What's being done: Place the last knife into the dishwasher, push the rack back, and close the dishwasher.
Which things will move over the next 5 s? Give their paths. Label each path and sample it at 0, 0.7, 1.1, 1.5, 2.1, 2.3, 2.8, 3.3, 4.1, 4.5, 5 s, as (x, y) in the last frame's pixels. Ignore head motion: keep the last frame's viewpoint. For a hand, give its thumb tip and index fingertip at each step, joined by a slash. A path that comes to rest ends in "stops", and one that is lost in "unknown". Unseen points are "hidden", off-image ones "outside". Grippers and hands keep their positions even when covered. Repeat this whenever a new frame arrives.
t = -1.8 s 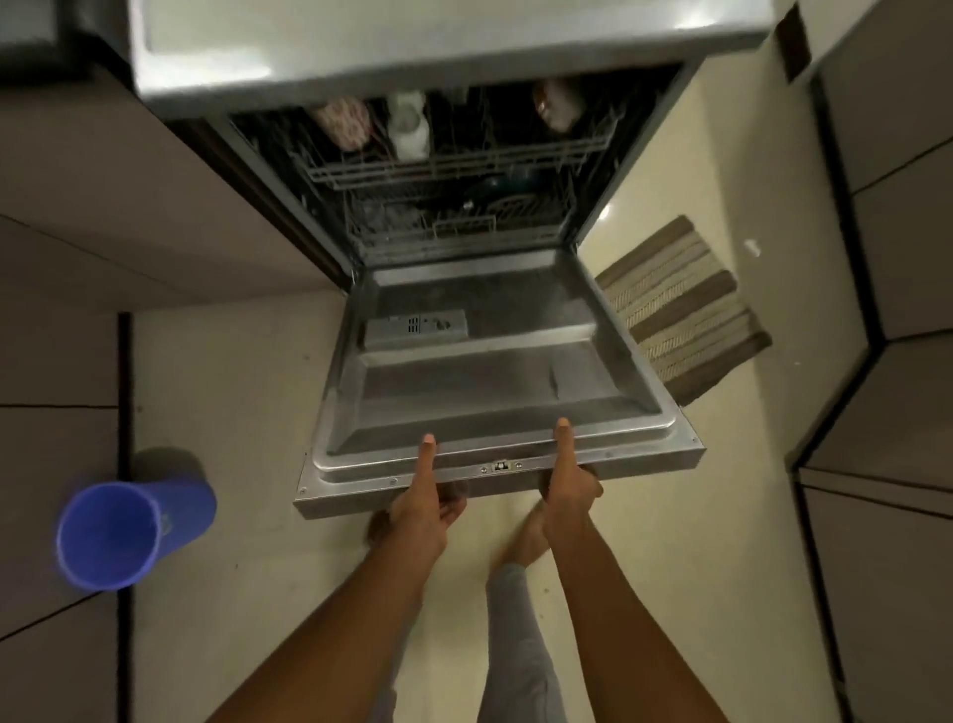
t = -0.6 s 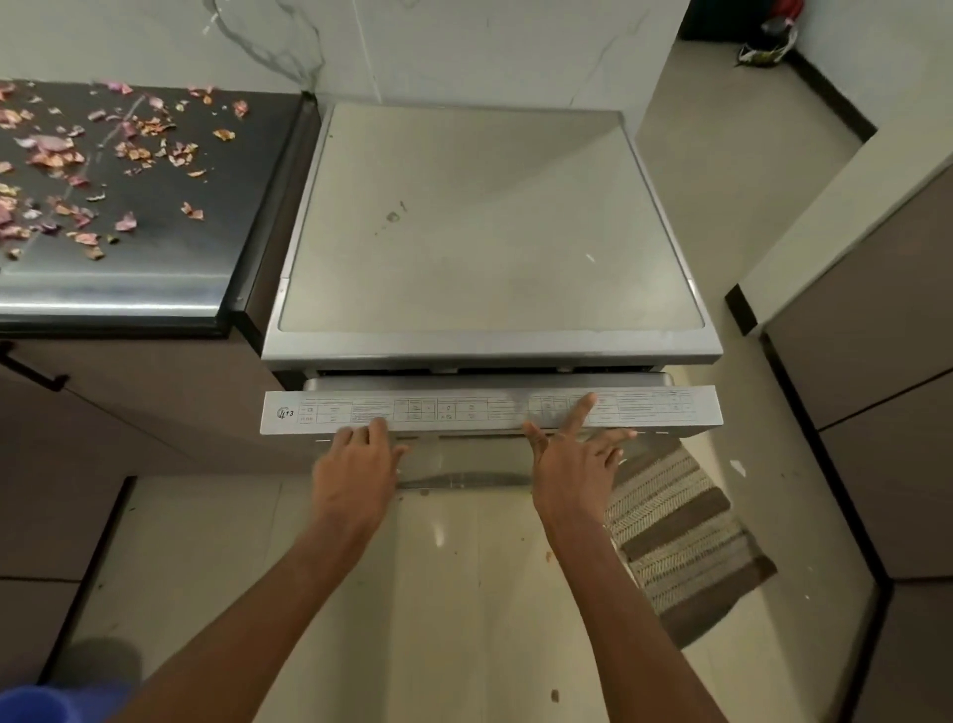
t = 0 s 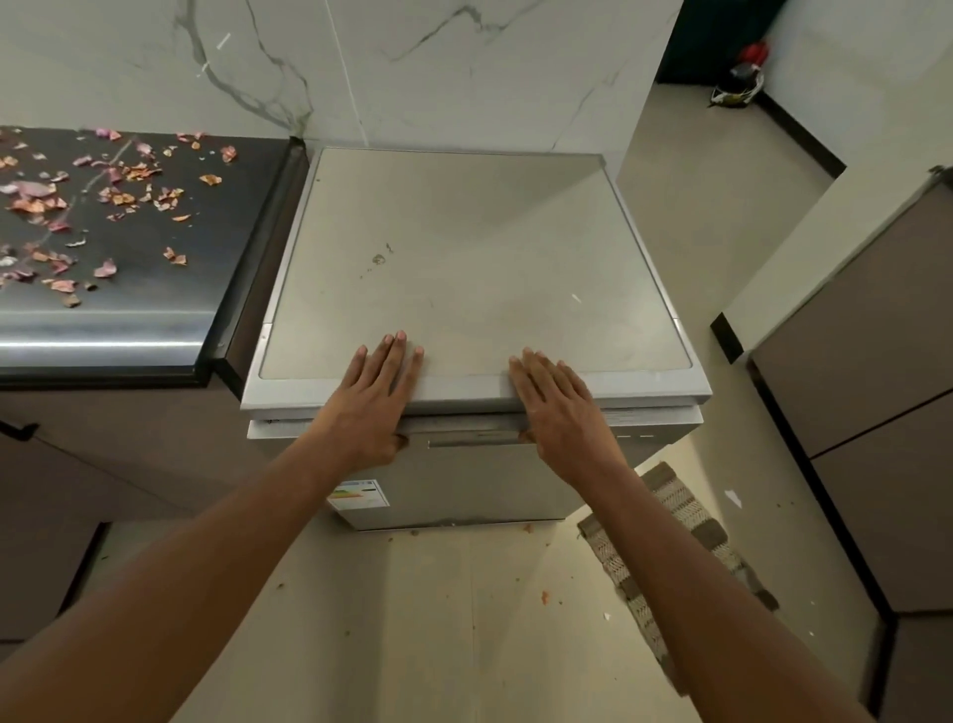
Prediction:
silver dishwasher door: (469, 470) (461, 452) (464, 453) (474, 466) stops
left hand: (406, 439)/(411, 346) (402, 430)/(410, 353) (402, 435)/(412, 353) (448, 381)/(415, 341) (281, 97)/(261, 63) (264, 70)/(250, 35) outside outside outside outside (338, 75)/(344, 65)
right hand: (537, 426)/(522, 356) (523, 414)/(525, 353) (524, 419)/(521, 357) (503, 409)/(520, 345) (401, 126)/(432, 65) (356, 56)/outside outside outside outside outside (431, 122)/(417, 73)

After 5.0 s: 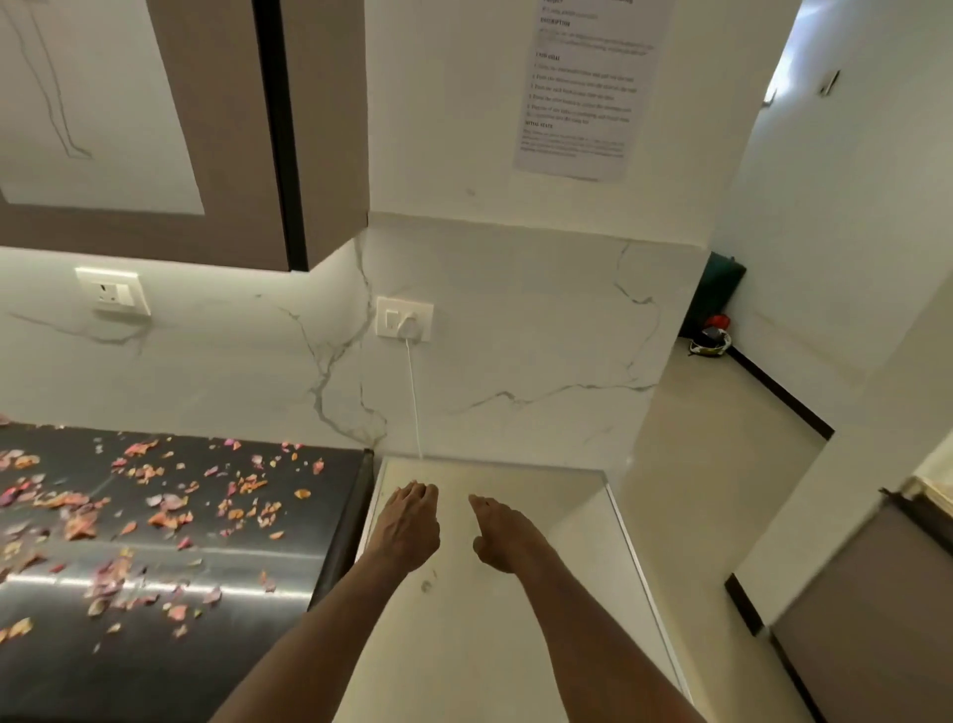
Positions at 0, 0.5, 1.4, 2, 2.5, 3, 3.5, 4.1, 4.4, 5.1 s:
left hand: (430, 515)/(433, 502) (417, 699)/(417, 669) outside outside outside outside outside outside outside outside
right hand: (486, 536)/(477, 491) (474, 707)/(482, 644) outside outside outside outside outside outside outside outside

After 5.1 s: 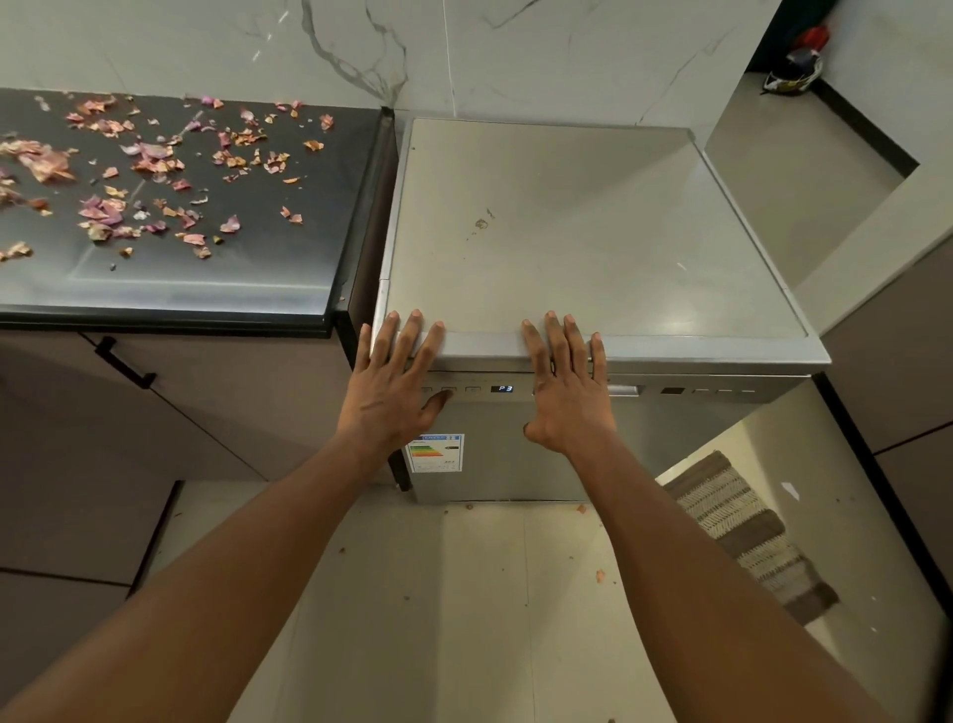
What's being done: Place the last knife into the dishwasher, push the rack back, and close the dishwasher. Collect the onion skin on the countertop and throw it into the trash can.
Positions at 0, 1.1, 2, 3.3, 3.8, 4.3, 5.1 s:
pink onion skins: (152, 171) (152, 171) (152, 171) (152, 171) outside (5, 161) (16, 161)
left hand: (449, 394)/(434, 325) (165, 363)/(173, 355) (137, 242)/(144, 256) (158, 243)/(188, 219) (116, 192)/(103, 164) (225, 219)/(239, 195) (191, 194)/(174, 165)
right hand: (535, 425)/(536, 322) (379, 411)/(377, 371) (202, 280)/(258, 240) (256, 202)/(304, 183) (132, 189)/(164, 165) (269, 146)/(311, 131) (291, 108)/(334, 100)

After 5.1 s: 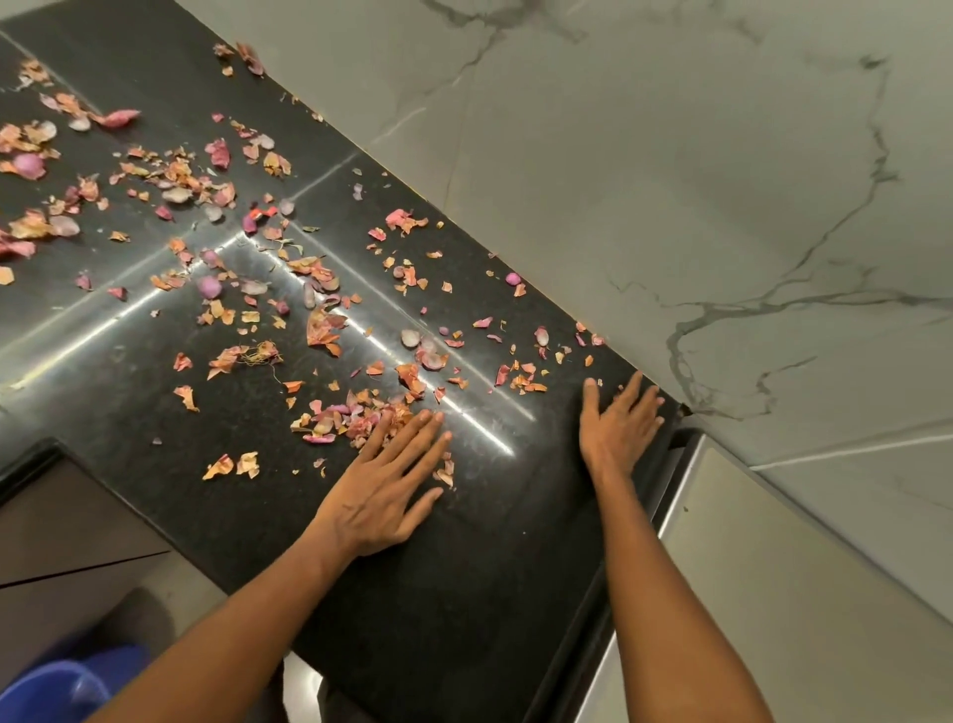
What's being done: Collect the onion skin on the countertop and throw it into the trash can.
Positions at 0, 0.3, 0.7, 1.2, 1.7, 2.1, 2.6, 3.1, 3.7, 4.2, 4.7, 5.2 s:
pink onion skins: (298, 298) (299, 298) (296, 294) (287, 294) (277, 289) (277, 295) (280, 296) (283, 298) (283, 300) (288, 298) (299, 314) (290, 316)
left hand: (436, 490)/(440, 428) (429, 478)/(423, 414) (438, 471)/(437, 412) (450, 471)/(444, 406) (399, 439)/(410, 385) (386, 411)/(387, 365) (296, 344)/(290, 296) (291, 340)/(276, 297) (290, 340)/(270, 294) (288, 339)/(263, 292) stops
right hand: (592, 382)/(642, 379) (487, 390)/(514, 359) (544, 361)/(566, 340) (460, 372)/(464, 342) (503, 325)/(533, 303) (483, 312)/(485, 291) (455, 296)/(447, 292) (410, 297)/(406, 269) (401, 242)/(392, 223) (339, 295)/(328, 268) (334, 185)/(348, 157) (344, 269)/(330, 252)

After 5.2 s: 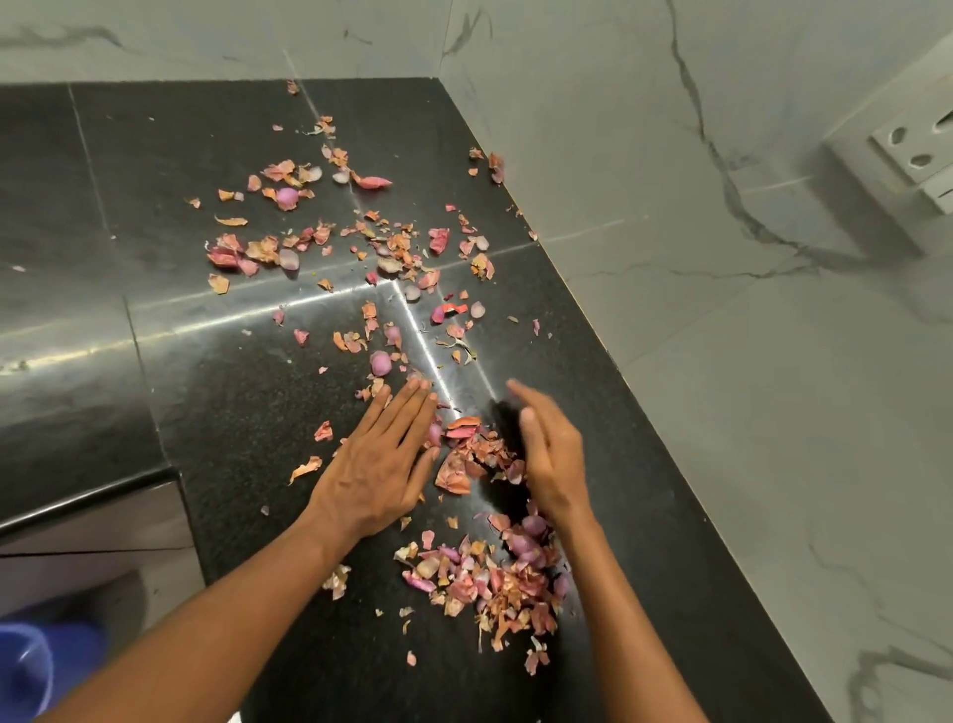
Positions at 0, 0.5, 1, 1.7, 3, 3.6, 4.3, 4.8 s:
pink onion skins: (424, 402) (415, 399) (411, 387) (402, 371) (390, 343) (416, 364) (410, 344) (430, 363)
left hand: (433, 449)/(429, 394) (427, 447)/(428, 395) (421, 435)/(438, 394) (271, 420)/(281, 379) (167, 222)/(176, 205) (164, 229)/(182, 216) (141, 216)/(143, 187) (148, 220)/(145, 190)
right hand: (523, 410)/(512, 382) (473, 374)/(474, 345) (449, 498)/(459, 465) (428, 480)/(473, 446) (228, 291)/(273, 264) (209, 300)/(255, 267) (191, 227)/(222, 188) (295, 262)/(333, 243)

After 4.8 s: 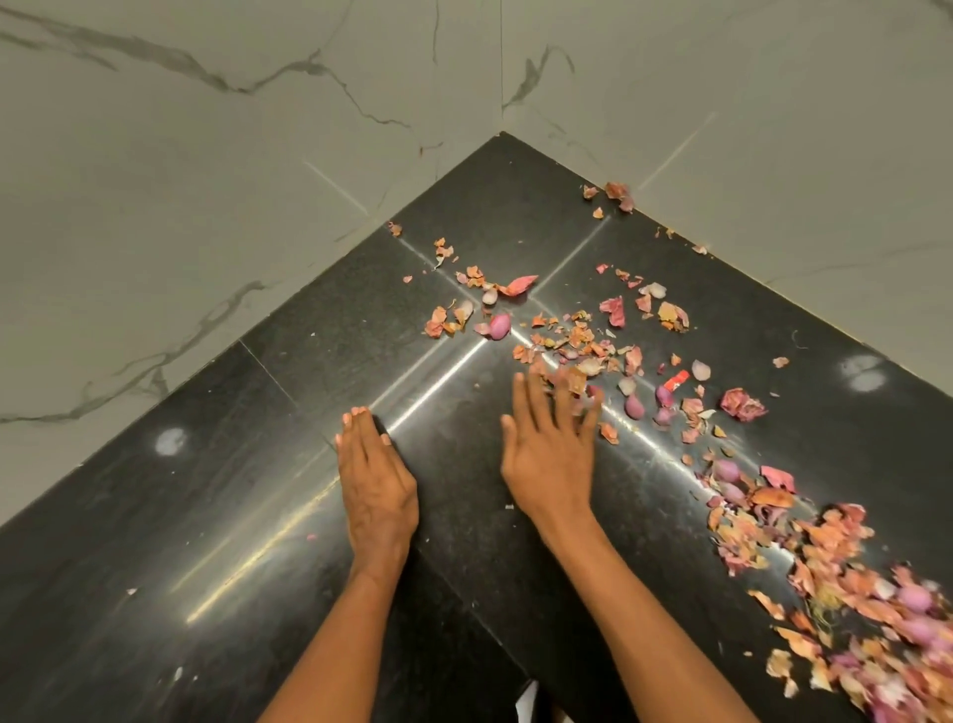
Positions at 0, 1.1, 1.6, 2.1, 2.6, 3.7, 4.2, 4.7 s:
pink onion skins: (730, 480) (744, 492) (736, 481) (677, 418) (691, 435) (744, 487) (756, 514) (747, 496)
left hand: (379, 443)/(358, 414) (394, 442)/(370, 416) (404, 435)/(377, 422) (412, 253)/(393, 240) (474, 285)/(484, 260) (521, 259)/(504, 235) (671, 397)/(666, 344) (479, 290)/(466, 279)
right hand: (513, 416)/(531, 375) (535, 391)/(575, 364) (484, 413)/(494, 368) (471, 395)/(492, 352) stops

